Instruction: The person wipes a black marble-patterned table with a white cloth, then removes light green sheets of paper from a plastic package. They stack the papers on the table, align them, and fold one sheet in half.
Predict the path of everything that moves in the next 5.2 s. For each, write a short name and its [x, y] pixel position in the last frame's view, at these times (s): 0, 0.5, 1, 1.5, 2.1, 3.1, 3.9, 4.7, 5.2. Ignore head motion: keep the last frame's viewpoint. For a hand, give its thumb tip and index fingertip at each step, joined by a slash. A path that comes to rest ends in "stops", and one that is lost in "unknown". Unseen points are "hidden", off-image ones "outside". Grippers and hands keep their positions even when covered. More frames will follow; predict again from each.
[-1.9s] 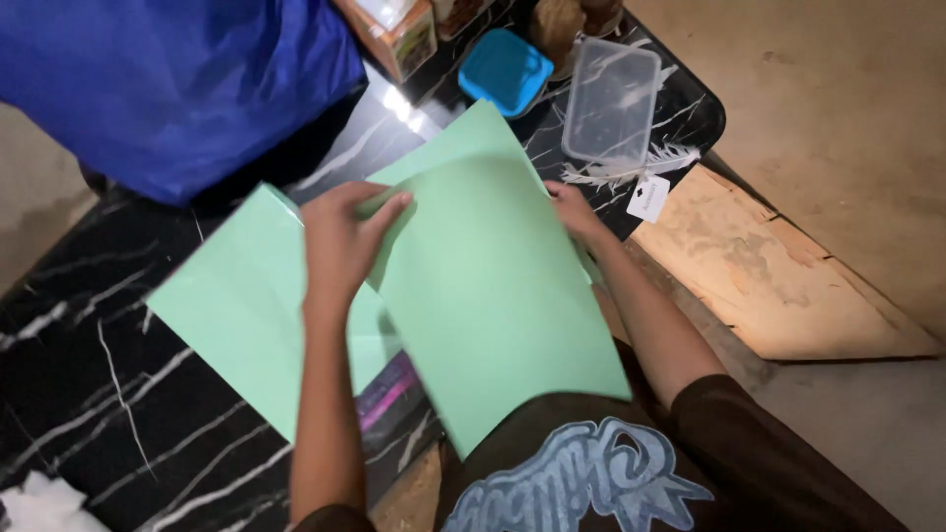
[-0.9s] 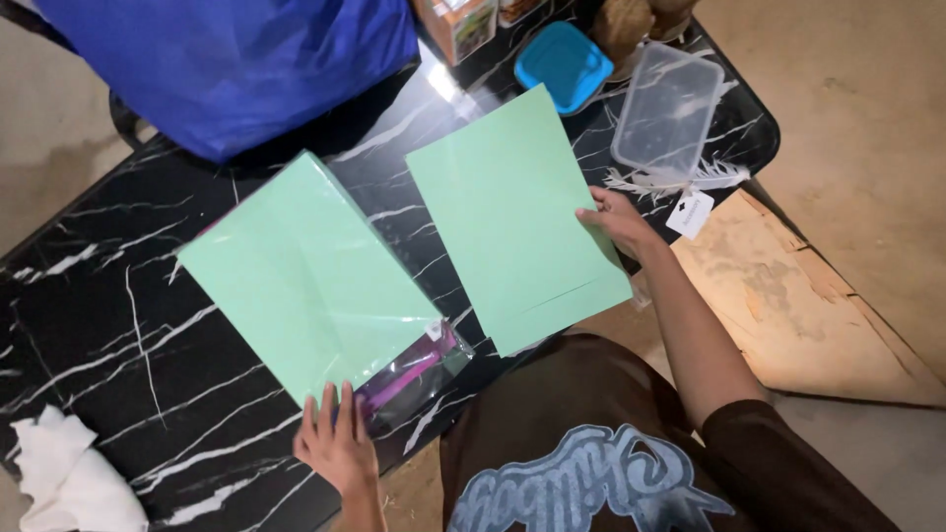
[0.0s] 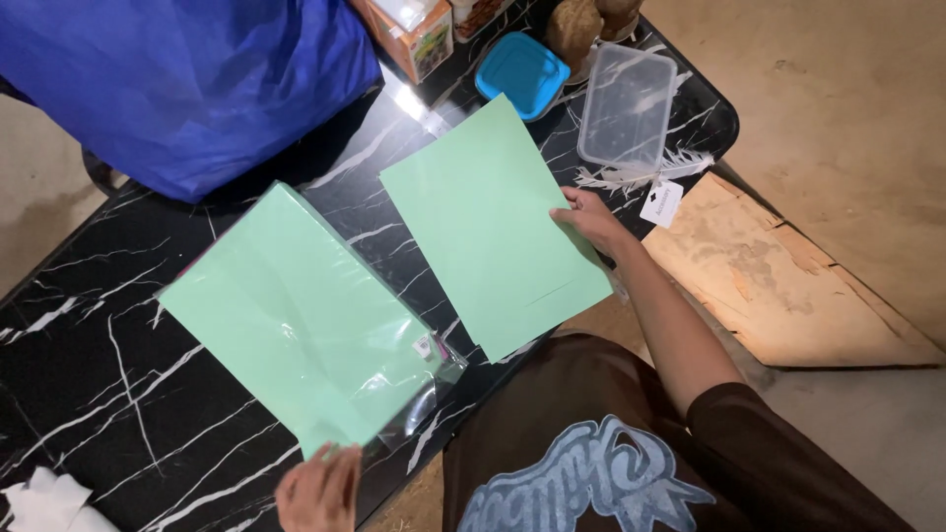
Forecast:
stack of light green paper: [495, 226] [493, 224] [490, 223] [535, 310] [491, 234] [490, 225] [487, 215] [492, 231] [482, 232]
light green paper sheet: [303, 325] [356, 405] [371, 467] [489, 230] [492, 232] [489, 225] [485, 216] hidden hidden
light green paper sheet: hidden hidden [290, 311] [290, 311] [290, 311] [299, 320] hidden [495, 228] [482, 230]
left hand: [356, 461]/[354, 452] [367, 516]/[360, 500] [217, 439]/[196, 413] [400, 181]/[393, 177] [342, 405]/[329, 392] [363, 432]/[358, 425] unknown
right hand: [551, 212]/[544, 197] [546, 212]/[539, 196] [544, 209]/[537, 194] [549, 188]/[538, 200] [537, 218]/[536, 204] [539, 210]/[538, 197] [540, 202]/[540, 186] [537, 191]/[532, 190] [529, 213]/[529, 199]

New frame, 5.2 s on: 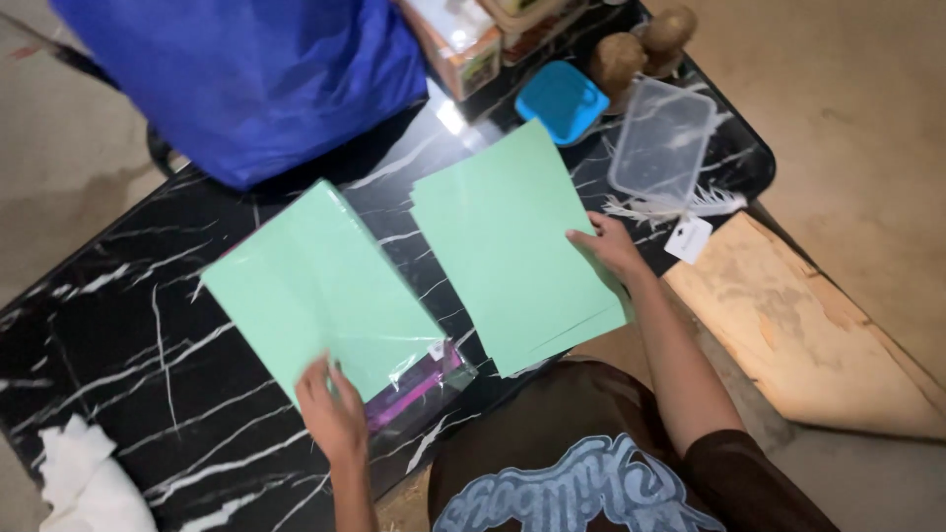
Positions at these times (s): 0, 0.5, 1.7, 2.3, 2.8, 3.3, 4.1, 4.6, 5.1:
light green paper sheet: [322, 300] [322, 300] [312, 301] [314, 299] [333, 370] [351, 524] [520, 244] stops
left hand: [338, 365]/[325, 351] [364, 403]/[358, 372] [371, 399]/[370, 370] [367, 396]/[356, 390] [379, 461]/[380, 451] outside/[327, 508] [426, 237]/[415, 211] [386, 406]/[363, 374] [373, 404]/[371, 375]

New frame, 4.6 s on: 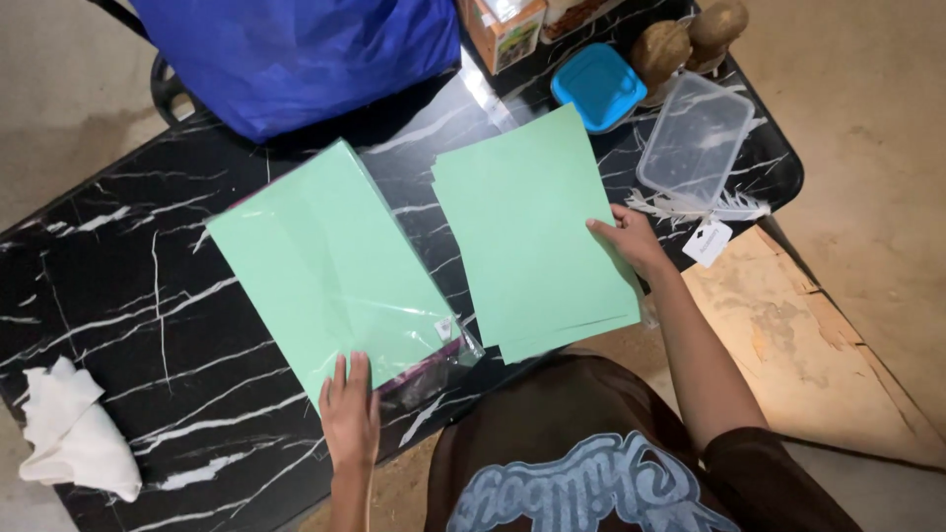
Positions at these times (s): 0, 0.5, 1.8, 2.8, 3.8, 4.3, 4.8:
light green paper sheet: [333, 273] [324, 272] outside [528, 236] [526, 229] [525, 225] hidden
light green paper sheet: hidden hidden [320, 285] [320, 285] [359, 361] [456, 445] [522, 258]
left hand: [382, 390]/[360, 354] [369, 386]/[370, 357] outside [405, 259]/[396, 240] [364, 473]/[361, 444] [368, 342]/[387, 318] [487, 188]/[479, 173]

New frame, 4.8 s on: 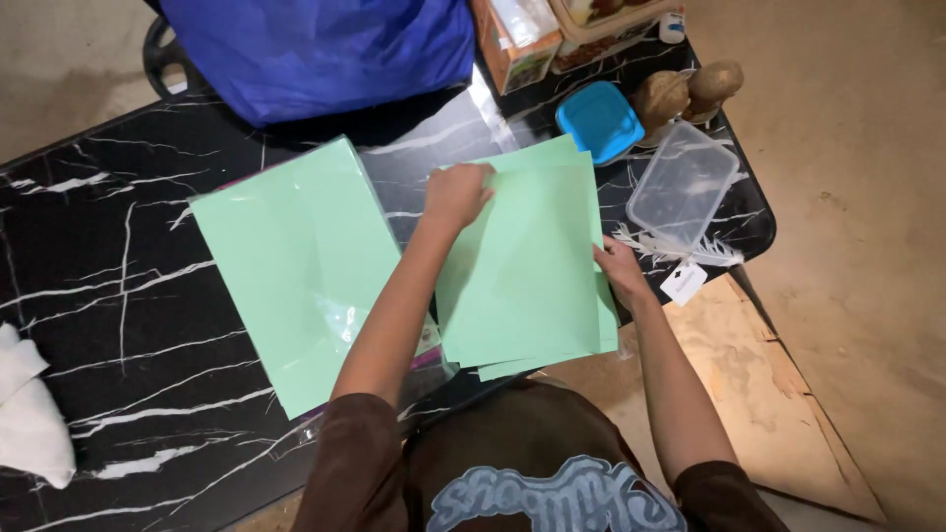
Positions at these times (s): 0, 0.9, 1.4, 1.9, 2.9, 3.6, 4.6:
light green paper sheet: [523, 266] [521, 245] [525, 245] [530, 246] hidden hidden hidden
light green paper sheet: [307, 273] [304, 261] [336, 315] [426, 508] [525, 251] [528, 247] [555, 255]
light green paper sheet: hidden hidden hidden [320, 266] [320, 266] [327, 265] [453, 284]
left hand: [491, 196]/[485, 181] [343, 378]/[341, 363] [343, 425]/[341, 419] outside/[362, 460] [403, 294]/[389, 257] [344, 396]/[357, 376] [443, 200]/[437, 170]

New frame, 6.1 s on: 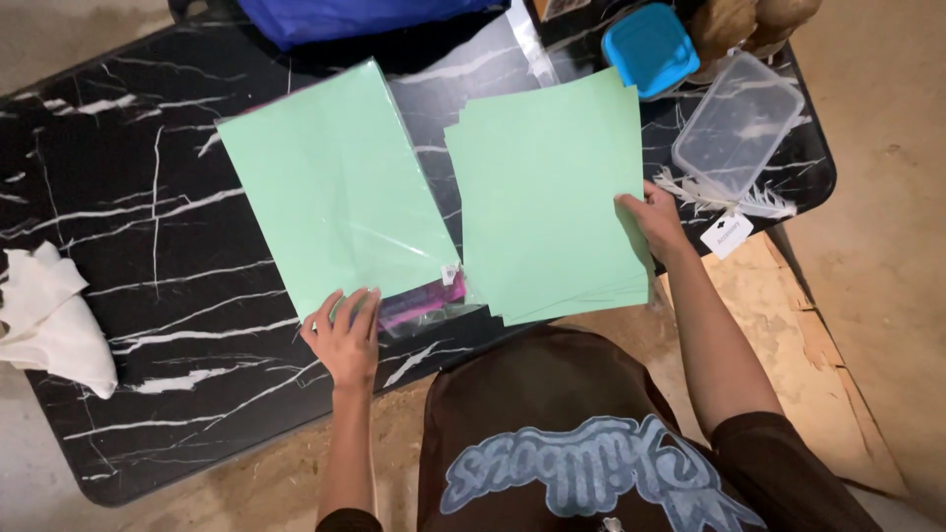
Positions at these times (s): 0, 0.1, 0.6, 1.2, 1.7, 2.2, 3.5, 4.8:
stack of light green paper: [551, 198] [550, 200] [553, 199] [556, 196] [556, 192] [560, 101] [545, 206] [551, 201]
light green paper sheet: [338, 192] [337, 196] [335, 196] [340, 198] [415, 358] [570, 240] [554, 204] [570, 197]
light green paper sheet: hidden hidden hidden hidden hidden [319, 197] [344, 198] hidden
left hand: [376, 306]/[374, 291] [376, 306]/[372, 295] [368, 318]/[362, 322] [376, 322]/[367, 311] [369, 484]/[376, 467] [499, 153]/[497, 130] [363, 314]/[336, 291] unknown

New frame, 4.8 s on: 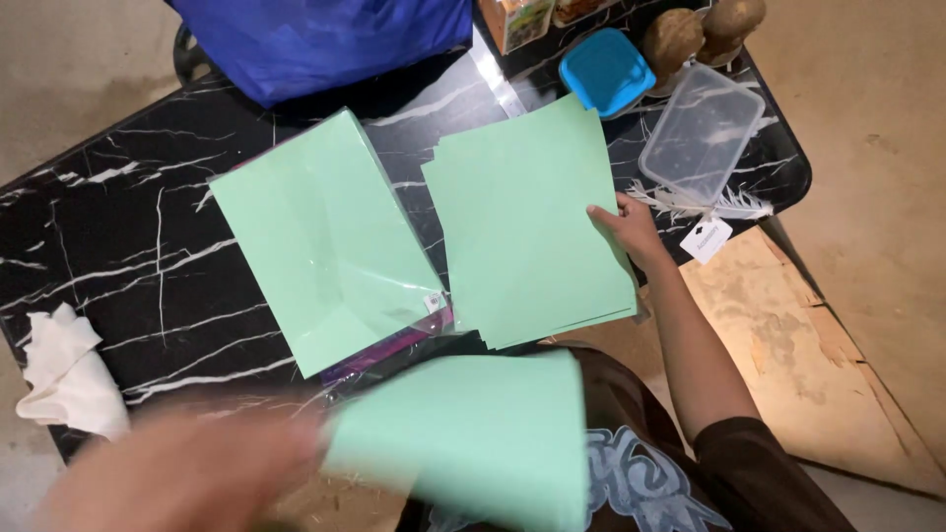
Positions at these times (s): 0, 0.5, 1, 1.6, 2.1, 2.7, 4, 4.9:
stack of light green paper: [532, 223] [539, 235] [527, 228] [527, 223] [526, 223] [527, 224] [562, 179] [519, 226]
light green paper sheet: [328, 241] [328, 241] [328, 241] [323, 232] [324, 238] [330, 259] [523, 259] [515, 227]

